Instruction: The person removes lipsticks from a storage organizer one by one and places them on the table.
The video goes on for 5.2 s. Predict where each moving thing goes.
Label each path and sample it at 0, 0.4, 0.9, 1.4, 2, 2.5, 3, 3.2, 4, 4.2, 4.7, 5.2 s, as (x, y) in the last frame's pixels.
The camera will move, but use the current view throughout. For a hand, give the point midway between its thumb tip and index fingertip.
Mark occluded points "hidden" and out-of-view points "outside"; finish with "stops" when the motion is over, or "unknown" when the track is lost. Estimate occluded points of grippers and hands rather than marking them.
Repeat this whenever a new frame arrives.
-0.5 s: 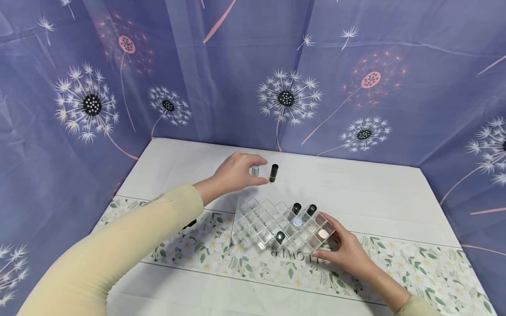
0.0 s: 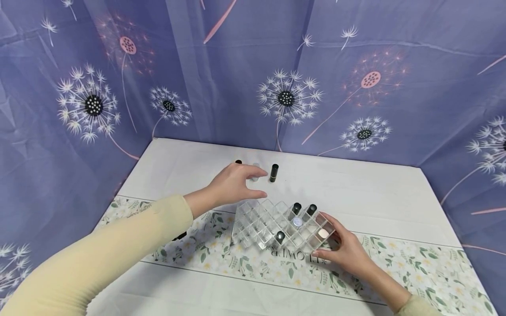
black lipstick with gold band: (279, 239) (279, 239) (279, 239) (279, 239) (279, 239) (279, 239) (279, 239) (280, 237) (282, 232) (282, 229) (282, 214) (284, 194)
left hand: (270, 185) (276, 202) (277, 212) (279, 218) (286, 231) (288, 235) (288, 238) (288, 238) (290, 229) (291, 225) (290, 208) (292, 188)

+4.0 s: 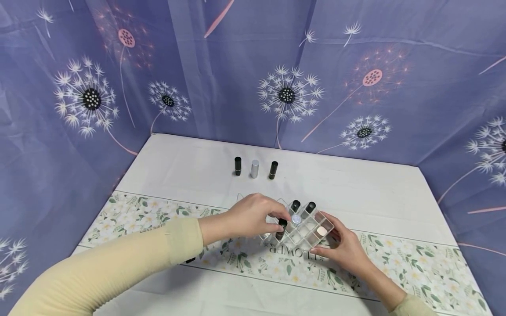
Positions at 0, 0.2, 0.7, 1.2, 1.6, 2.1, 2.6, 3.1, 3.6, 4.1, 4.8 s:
black lipstick with gold band: (281, 229) (282, 226) (281, 211) (284, 191) (284, 181) (283, 177) (288, 169) (286, 164) (287, 167) (292, 170) (294, 173)
left hand: (289, 226) (290, 222) (289, 205) (292, 185) (293, 175) (291, 171) (296, 161) (294, 157) (295, 161) (301, 164) (303, 167)

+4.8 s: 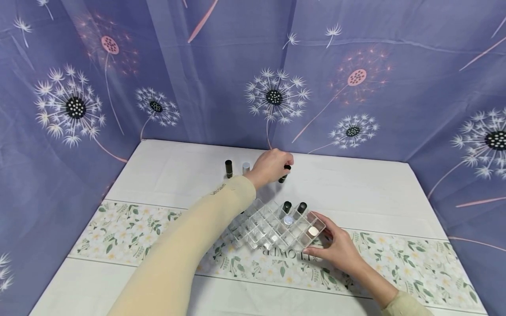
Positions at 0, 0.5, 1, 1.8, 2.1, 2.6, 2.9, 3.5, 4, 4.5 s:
left hand: (293, 168) (293, 169) (291, 167) (273, 165) (266, 168) (250, 178) (244, 186) (237, 202) (234, 212) (235, 217)

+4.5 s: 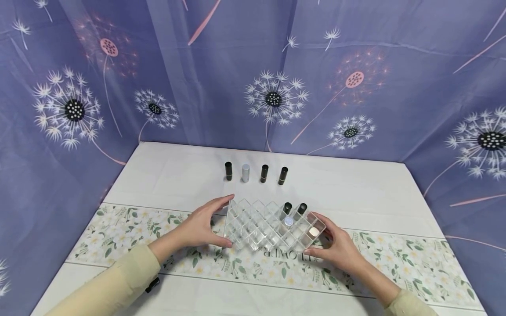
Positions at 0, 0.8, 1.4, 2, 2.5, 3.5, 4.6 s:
right hand: (310, 231) (313, 230) (315, 213) (303, 204) (294, 203) (289, 206) (290, 200)

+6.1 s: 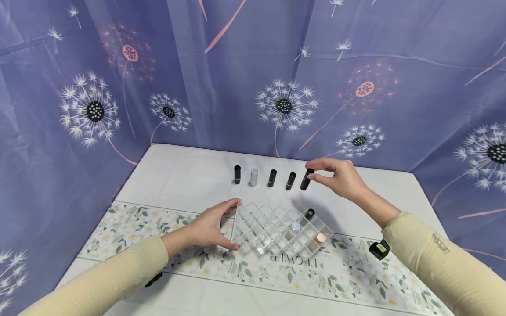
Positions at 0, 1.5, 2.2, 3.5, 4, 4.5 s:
right hand: (311, 171) (314, 172) (310, 176) (315, 174) (311, 179) (306, 193)

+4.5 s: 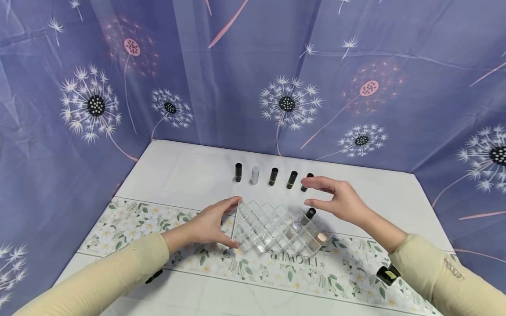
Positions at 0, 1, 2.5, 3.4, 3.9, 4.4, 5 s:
pink lipstick with silver cap: (296, 227) (296, 227) (296, 227) (297, 227) (297, 226) (300, 222) (308, 208)
right hand: (308, 192) (301, 220) (299, 225) (299, 225) (300, 223) (304, 217) (315, 201)

